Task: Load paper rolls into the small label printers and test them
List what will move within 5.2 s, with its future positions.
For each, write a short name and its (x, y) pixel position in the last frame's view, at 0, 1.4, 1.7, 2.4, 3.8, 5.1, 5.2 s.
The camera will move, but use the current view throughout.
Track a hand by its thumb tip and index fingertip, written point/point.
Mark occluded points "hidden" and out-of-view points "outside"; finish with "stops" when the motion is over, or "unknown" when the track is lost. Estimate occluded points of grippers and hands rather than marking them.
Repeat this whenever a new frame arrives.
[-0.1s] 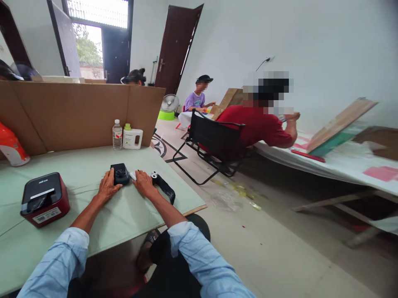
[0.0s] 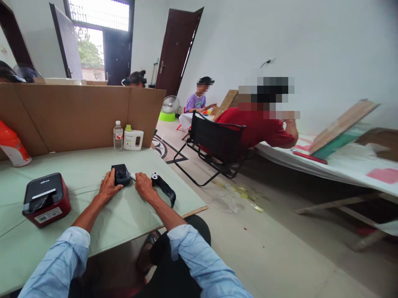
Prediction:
red and black label printer: (47, 199) (49, 201) (81, 195) (90, 201) (89, 200) (93, 203) (93, 203)
left hand: (121, 185)/(115, 167) (51, 217)/(38, 199) (82, 214)/(66, 194) (79, 219)/(79, 200) (82, 216)/(79, 206) (79, 189)/(82, 177) (79, 189)/(83, 178)
right hand: (138, 181)/(135, 180) (50, 223)/(55, 195) (83, 213)/(85, 192) (94, 209)/(94, 189) (92, 205)/(89, 192) (92, 184)/(91, 188) (93, 183)/(91, 187)

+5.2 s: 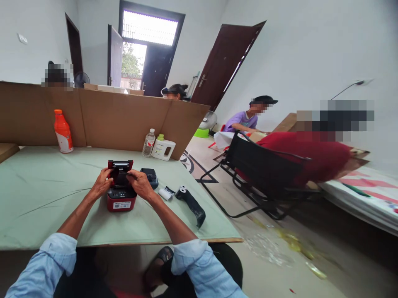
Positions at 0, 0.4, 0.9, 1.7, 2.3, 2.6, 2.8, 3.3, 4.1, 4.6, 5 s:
red and black label printer: (121, 195) (122, 194) (122, 195) (121, 190) (122, 188) (135, 180) stops
paper roll with black strip: (121, 180) (121, 177) (122, 172) (153, 182) (173, 188) (185, 182) (185, 181) (183, 170) (183, 178) (186, 182) (185, 185)
paper roll with black strip: (182, 193) (182, 193) (182, 193) (182, 193) (182, 193) (182, 193) (182, 193) (182, 193) (182, 193) (185, 180) (188, 182)
left hand: (111, 179)/(115, 170) (111, 181)/(115, 174) (121, 180)/(122, 184) (116, 178)/(113, 170) (116, 177)/(114, 168) (115, 174)/(115, 168) (133, 176)/(134, 170) (180, 170)/(183, 165) (179, 183)/(190, 177) (186, 188)/(191, 179) (188, 186)/(193, 182)

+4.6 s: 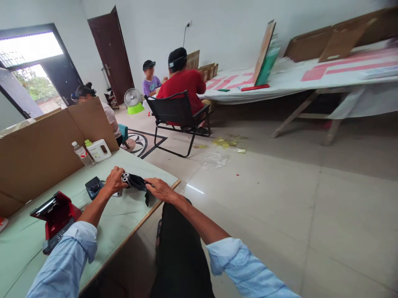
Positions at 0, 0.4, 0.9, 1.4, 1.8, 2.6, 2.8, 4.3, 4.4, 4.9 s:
red and black label printer: (60, 222) (60, 222) (60, 222) (60, 222) (62, 244) (70, 246) (70, 246) (66, 238) (66, 240) (66, 242)
paper roll with black strip: (127, 178) (127, 181) (128, 186) stops
paper roll with black strip: (124, 178) (126, 178) (113, 187) (89, 228) (70, 229) (71, 235) (71, 233) (65, 248) stops
left hand: (127, 185)/(126, 174) (126, 183)/(127, 176) (111, 190)/(119, 185) (73, 236)/(77, 223) (54, 255)/(55, 241) (54, 247)/(61, 231) (54, 244)/(65, 228) (43, 235)/(46, 221) (44, 236)/(46, 223) (47, 252)/(50, 233)
right hand: (147, 185)/(141, 183) (148, 185)/(142, 178) (131, 198)/(125, 183) (95, 226)/(87, 226) (73, 226)/(65, 231) (74, 225)/(65, 231) (75, 224)/(66, 230) (74, 243)/(62, 250) (73, 237)/(62, 244) (78, 249)/(63, 253)

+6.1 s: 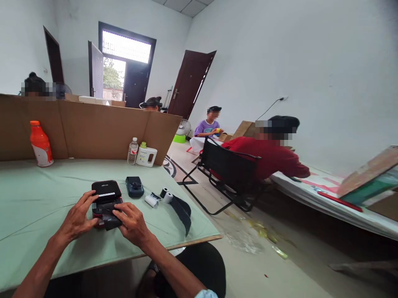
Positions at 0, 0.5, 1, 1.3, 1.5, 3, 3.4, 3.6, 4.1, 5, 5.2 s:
red and black label printer: (106, 202) (106, 203) (106, 200) (105, 200) (105, 201) (83, 203) (82, 203) (82, 202) stops
left hand: (94, 216)/(99, 198) (95, 217)/(98, 198) (97, 216)/(98, 198) (96, 215)/(96, 196) (97, 216)/(96, 195) (72, 221)/(73, 201) (71, 220)/(73, 200) (72, 219)/(73, 199) (71, 218)/(76, 198) (69, 213)/(72, 194) (68, 213)/(72, 194)
right hand: (119, 221)/(109, 214) (113, 220)/(115, 192) (116, 218)/(115, 195) (115, 217)/(115, 192) (116, 217)/(115, 193) (91, 221)/(92, 195) (88, 220)/(93, 194) (86, 222)/(95, 193) (89, 217)/(91, 194) stops

